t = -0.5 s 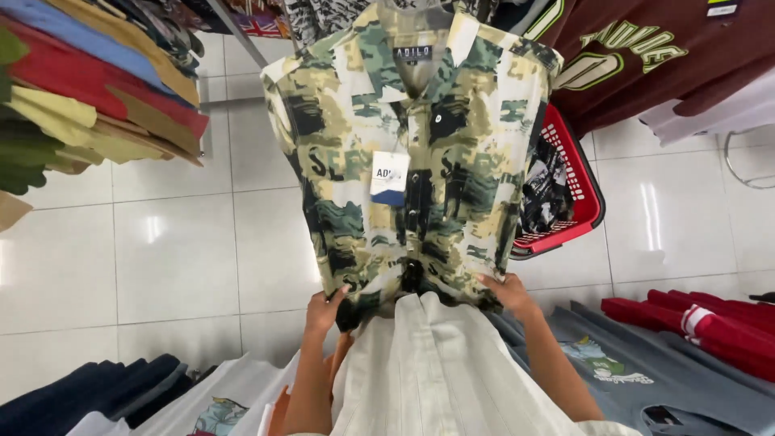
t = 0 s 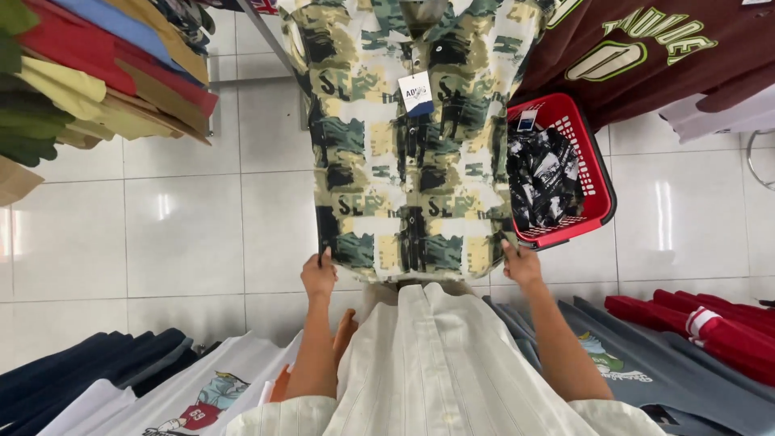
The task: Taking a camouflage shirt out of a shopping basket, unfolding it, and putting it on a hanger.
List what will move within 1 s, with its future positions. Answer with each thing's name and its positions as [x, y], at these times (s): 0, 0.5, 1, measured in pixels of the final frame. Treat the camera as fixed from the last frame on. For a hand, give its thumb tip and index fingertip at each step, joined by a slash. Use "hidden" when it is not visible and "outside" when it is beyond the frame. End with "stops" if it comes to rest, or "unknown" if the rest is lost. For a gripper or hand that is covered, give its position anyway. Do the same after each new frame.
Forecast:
green camouflage shirt: [412, 139] [424, 132] [411, 120]
left hand: [329, 252]/[333, 269] [324, 243]/[329, 254] [351, 263]/[351, 267]
right hand: [505, 245]/[506, 260] [538, 239]/[537, 255] [498, 265]/[497, 267]

